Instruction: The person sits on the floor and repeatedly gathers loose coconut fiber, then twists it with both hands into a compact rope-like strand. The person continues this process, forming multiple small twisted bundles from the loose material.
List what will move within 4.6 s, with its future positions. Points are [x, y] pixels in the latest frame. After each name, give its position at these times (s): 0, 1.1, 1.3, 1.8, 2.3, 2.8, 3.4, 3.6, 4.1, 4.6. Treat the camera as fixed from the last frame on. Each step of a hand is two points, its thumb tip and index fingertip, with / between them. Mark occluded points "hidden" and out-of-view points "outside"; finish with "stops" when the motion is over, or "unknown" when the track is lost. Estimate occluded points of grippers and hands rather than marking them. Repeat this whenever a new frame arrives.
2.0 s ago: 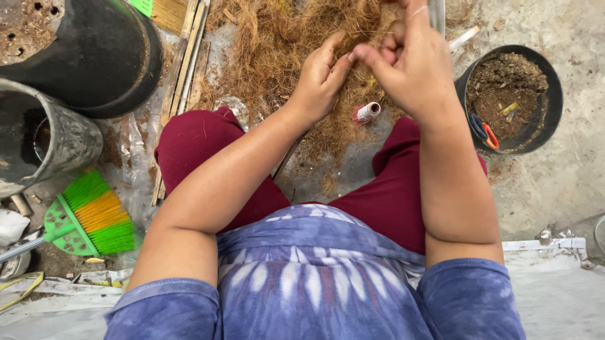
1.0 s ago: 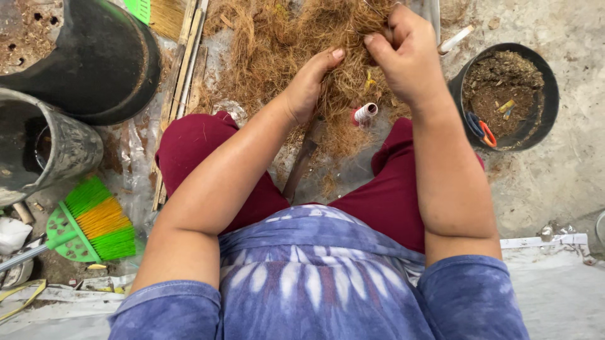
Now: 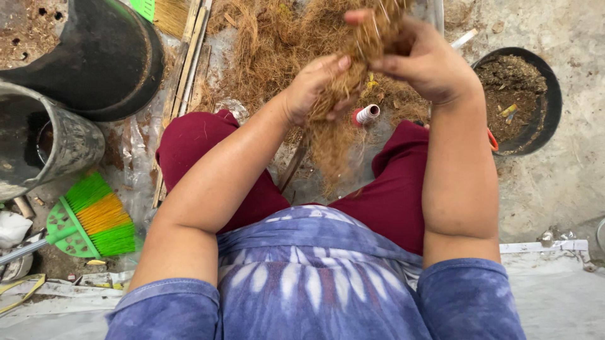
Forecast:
stick wrapped in coconut fiber: [350, 74] [350, 71] [349, 64] [343, 58] [346, 56] [342, 57] [351, 72] [348, 71] [351, 76] [335, 61]
thin white thread: [378, 28] [400, 20] [406, 18] [391, 23] [391, 21] [358, 44] [391, 52] [369, 23] [399, 20] [351, 42]
left hand: [345, 57]/[358, 75] [335, 44]/[353, 44] [323, 42]/[340, 16] [352, 76]/[357, 44] [343, 59]/[356, 48] [350, 60]/[353, 50] [333, 54]/[353, 93] [335, 51]/[349, 106] [337, 52]/[359, 48] [328, 49]/[346, 59]
right hand: [371, 65]/[361, 22] [371, 48]/[370, 31] [371, 40]/[369, 21] [358, 42]/[357, 23] [354, 42]/[357, 27] [370, 52]/[395, 17] [364, 68]/[354, 45] [358, 80]/[341, 45] [358, 61]/[365, 18] [364, 51]/[374, 21]

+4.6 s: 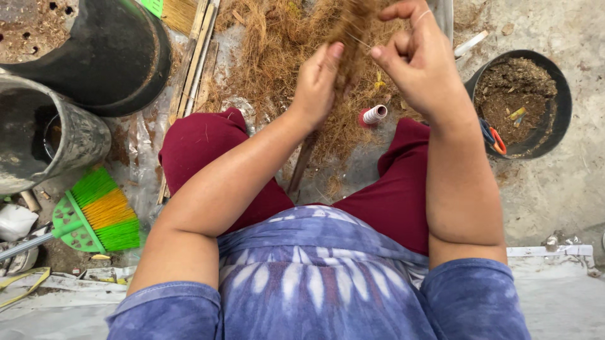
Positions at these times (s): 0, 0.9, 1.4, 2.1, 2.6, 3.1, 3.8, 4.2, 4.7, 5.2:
stick wrapped in coconut fiber: [344, 60] [352, 73] [352, 63] [346, 68] [352, 65] [344, 58] [359, 71] [362, 72] [356, 45] [341, 51]
thin white thread: [361, 42] [387, 30] [403, 23] [401, 34] [404, 29] [405, 22] [378, 43] [373, 36] [368, 27] [363, 18]
left hand: [338, 48]/[354, 59] [336, 41]/[367, 67] [339, 45]/[359, 52] [333, 39]/[365, 79] [373, 84]/[351, 29] [350, 66]/[344, 35] [344, 49]/[365, 85] [351, 50]/[378, 65] [366, 49]/[371, 37] [338, 32]/[349, 46]
right hand: [375, 51]/[385, 22] [375, 60]/[367, 26] [368, 53]/[373, 4] [368, 55]/[361, 39] [373, 42]/[369, 28] [366, 48]/[375, 28] [375, 65]/[362, 19] [379, 53]/[375, 32] [375, 23]/[393, 16] [380, 30]/outside

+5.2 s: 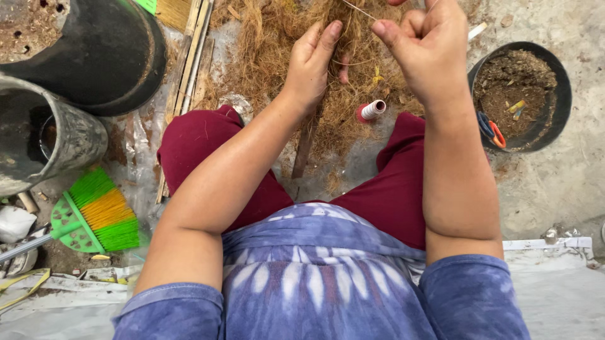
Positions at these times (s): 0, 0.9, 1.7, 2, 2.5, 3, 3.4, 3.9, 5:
stick wrapped in coconut fiber: [338, 45] [351, 62] [344, 58] [344, 58] [358, 72] [358, 51] [356, 50] [355, 46] [363, 64]
thin white thread: [360, 11] [402, 20] [407, 10] [403, 18] [375, 44] [413, 10] [366, 41] [375, 35] [382, 32]
left hand: [335, 26]/[346, 40] [343, 39]/[366, 73] [332, 30]/[357, 34] [332, 31]/[358, 36] [350, 44]/[373, 75] [362, 53]/[368, 46] [360, 58]/[358, 39] [360, 49]/[355, 19] [354, 47]/[377, 76]
right hand: [378, 23]/outside [374, 48]/[374, 3] [362, 37]/outside [368, 50]/[372, 14] [371, 69]/[366, 30] [367, 38]/outside [378, 46]/outside [379, 47]/[399, 6] [379, 60]/[373, 14]

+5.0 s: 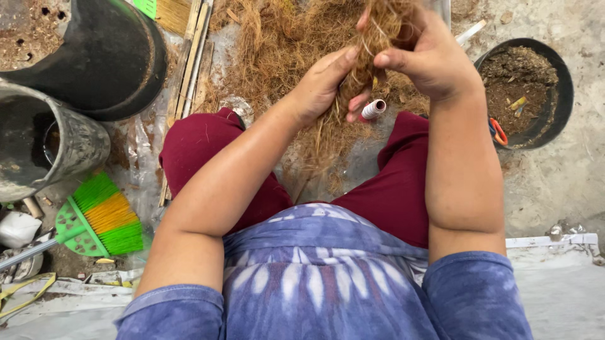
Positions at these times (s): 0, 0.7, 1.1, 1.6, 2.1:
stick wrapped in coconut fiber: [361, 64] [352, 44] [353, 53] [357, 67] [368, 48]
thin white thread: [380, 32] [420, 8] [366, 32] [376, 25] hidden
left hand: [352, 48]/[376, 75] [354, 50]/[362, 53] [346, 41]/[366, 54] [343, 39]/[372, 89] [359, 46]/[372, 56]
right hand: [377, 60]/[370, 14] [372, 42]/outside [378, 43]/[389, 2] [385, 43]/[361, 22] [387, 33]/outside

